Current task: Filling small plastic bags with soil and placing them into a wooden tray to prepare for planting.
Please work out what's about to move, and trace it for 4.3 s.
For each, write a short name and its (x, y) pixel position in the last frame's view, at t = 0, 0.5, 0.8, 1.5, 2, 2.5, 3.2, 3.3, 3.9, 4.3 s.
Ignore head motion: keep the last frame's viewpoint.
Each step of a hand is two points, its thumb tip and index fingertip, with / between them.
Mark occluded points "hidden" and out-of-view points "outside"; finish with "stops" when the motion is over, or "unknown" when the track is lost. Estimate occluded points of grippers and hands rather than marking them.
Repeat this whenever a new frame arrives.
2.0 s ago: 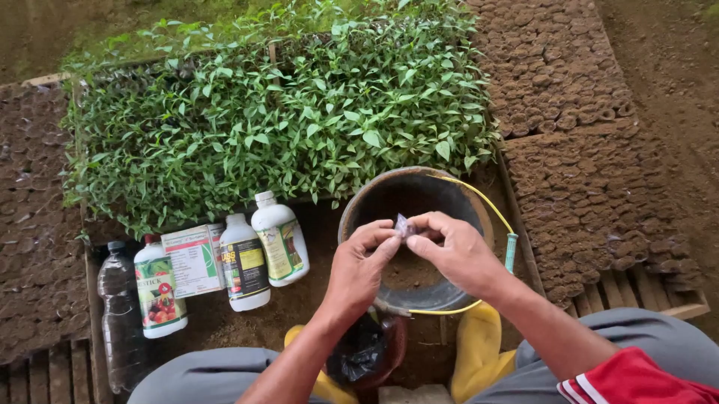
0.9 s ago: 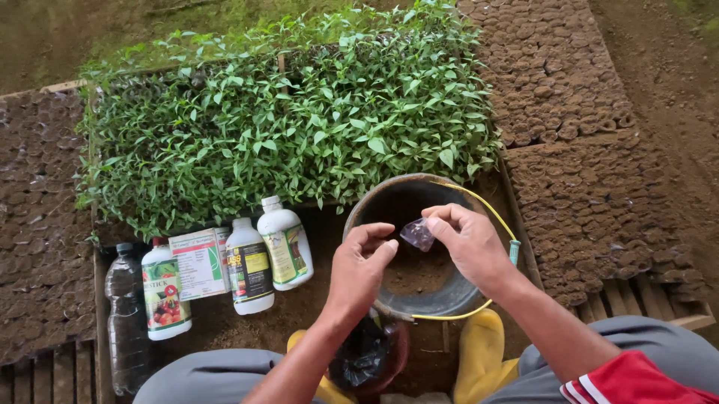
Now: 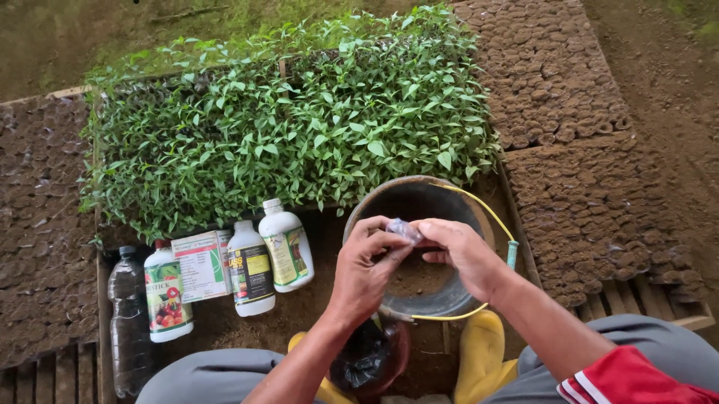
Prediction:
small clear plastic seedling bag: (403, 231) (409, 230) (409, 226) (415, 231) (412, 230) (413, 233) (376, 222) (373, 223) (368, 225) (387, 236)
left hand: (410, 245)/(408, 241) (405, 250)/(401, 231) (411, 250)/(411, 222) (404, 249)/(408, 223) (403, 246)/(406, 220) (405, 250)/(407, 224) (381, 252)/(381, 225) (377, 253)/(378, 225) (372, 257)/(372, 226) (385, 269)/(391, 246)
right hand: (420, 225)/(403, 226) (419, 225)/(415, 226) (415, 226)/(409, 225) (430, 219)/(428, 208) (418, 228)/(416, 219) (421, 224)/(417, 225) (408, 222)/(422, 207) (404, 221)/(418, 211) (372, 268)/(381, 269) (401, 239)/(400, 249)

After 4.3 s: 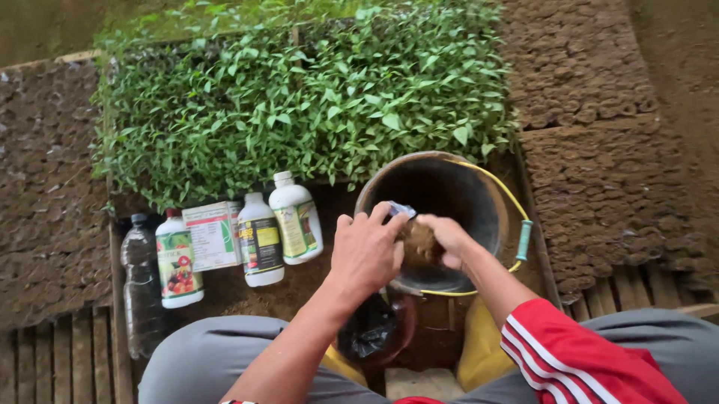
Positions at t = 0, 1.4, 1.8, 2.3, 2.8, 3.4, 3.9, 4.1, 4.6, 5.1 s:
small clear plastic seedling bag: (401, 211) (408, 217) (413, 209) (418, 197) (419, 205) (415, 206) (411, 201) (410, 200) (417, 203) (434, 221)
left hand: (398, 243)/(405, 221) (411, 250)/(413, 232) (404, 243)/(408, 223) (392, 225)/(396, 185) (429, 224)/(427, 196) (435, 223)/(427, 212) (431, 218)/(426, 194) (429, 217)/(423, 192) (433, 217)/(428, 191) (449, 241)/(449, 211)
right hand: (412, 217)/(410, 228) (432, 185)/(431, 214) (419, 226)/(406, 191) (414, 209)/(408, 194) (411, 217)/(410, 198) (449, 221)/(411, 204) (426, 246)/(434, 238) (401, 256)/(418, 252) (417, 219)/(412, 227) (502, 128)/(492, 165)

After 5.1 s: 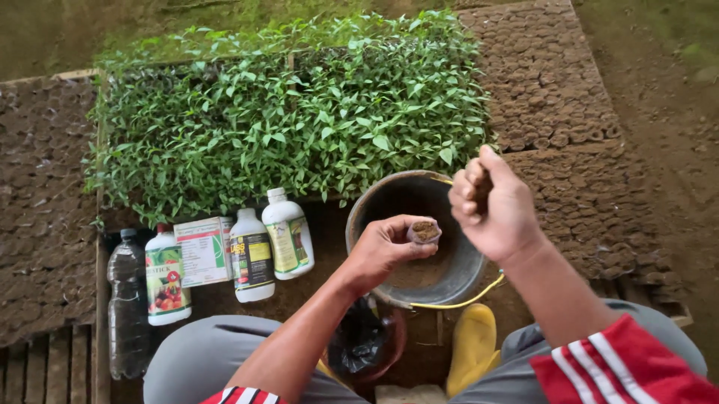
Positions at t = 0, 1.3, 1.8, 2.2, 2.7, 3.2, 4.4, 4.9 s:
small clear plastic seedling bag: (424, 232) (426, 228) (410, 215) (409, 216) (411, 217) (409, 216) (411, 222) (407, 224)
left hand: (438, 251)/(437, 223) (440, 247)/(442, 226) (435, 232)/(434, 204) (430, 232)/(429, 208) (431, 237)/(432, 212) (430, 234)/(428, 209) (429, 240)/(428, 210) (429, 244)/(430, 214)
right hand: (484, 147)/(475, 180) (459, 165)/(435, 198) (457, 188)/(420, 164) (442, 202)/(405, 208) (435, 208)/(399, 215) (449, 198)/(408, 196) (442, 219)/(422, 191) (440, 231)/(401, 222)

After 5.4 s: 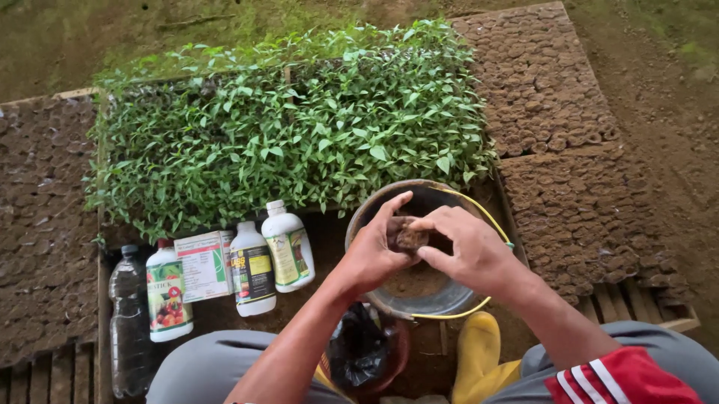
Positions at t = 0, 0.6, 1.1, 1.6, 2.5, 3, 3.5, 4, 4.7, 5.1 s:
small clear plastic seedling bag: (408, 235) (420, 246) (675, 207) (612, 322) (562, 329) (560, 325) (564, 326) (562, 327) (563, 329) (568, 318)
left hand: (425, 256)/(416, 194) (417, 268)/(420, 199) (409, 261)/(402, 213) (406, 266)/(397, 227) (397, 272)/(386, 235) (399, 272)/(387, 236) (401, 273)/(388, 235) stops
right hand: (419, 252)/(411, 225) (418, 261)/(417, 240) (658, 210)/(680, 194) (601, 320)/(609, 316) (563, 338)/(564, 322) (564, 330)/(573, 316) (573, 345)/(592, 329) (571, 335)/(565, 328) (570, 334)/(565, 328) (580, 325)/(574, 318)

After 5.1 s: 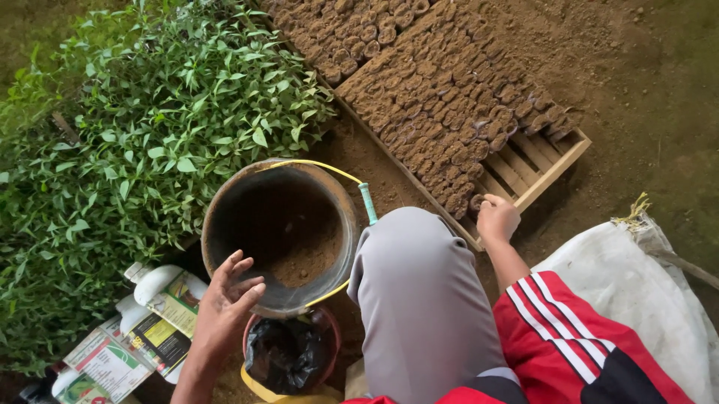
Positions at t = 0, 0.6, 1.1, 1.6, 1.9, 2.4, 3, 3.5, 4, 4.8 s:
left hand: (260, 285)/(240, 251) (259, 286)/(241, 252) (260, 285)/(241, 251) (260, 287)/(240, 252) (260, 286)/(242, 251) (238, 276)/(234, 251) (271, 329)/(262, 317) (292, 346)/(287, 345) (242, 340)/(237, 314) (234, 287)/(228, 263)
right hand: (490, 204)/(485, 199) (492, 210)/(492, 196) (484, 215)/(491, 198) (486, 214)/(501, 192) (492, 219)/(506, 192) (451, 99)/(455, 46) (272, 246)/(260, 225) (299, 234)/(291, 220) (310, 220)/(298, 208) (265, 239)/(272, 230)

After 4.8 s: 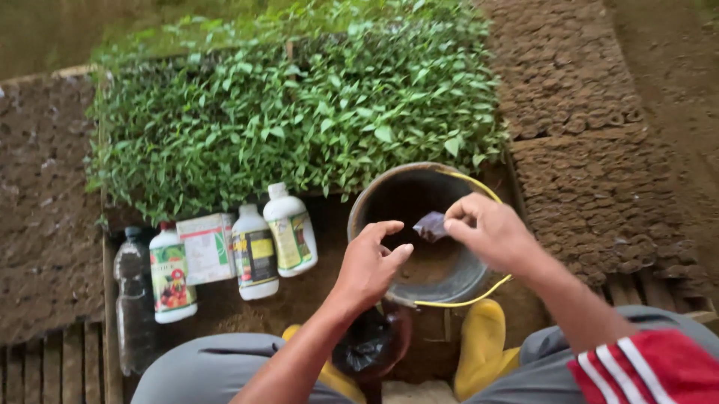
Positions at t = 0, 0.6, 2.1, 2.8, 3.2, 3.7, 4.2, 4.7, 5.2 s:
small clear plastic seedling bag: (431, 227) (431, 224) (423, 220) (419, 211) (420, 210) (423, 208) (407, 205) (384, 214) (391, 226)
left hand: (407, 247)/(400, 226) (425, 233)/(415, 217) (420, 216)/(422, 216) (419, 215)/(421, 216) (411, 212)/(416, 216) (416, 214)/(423, 200) (417, 229)/(410, 202) (394, 243)/(389, 215) (393, 256)/(395, 231)
right hand: (444, 225)/(444, 222) (448, 225)/(444, 221) (439, 216)/(436, 217) (430, 212)/(427, 207) (435, 216)/(430, 207) (440, 202)/(433, 205) (428, 211)/(431, 198) (393, 247)/(406, 232) (401, 229)/(400, 241)

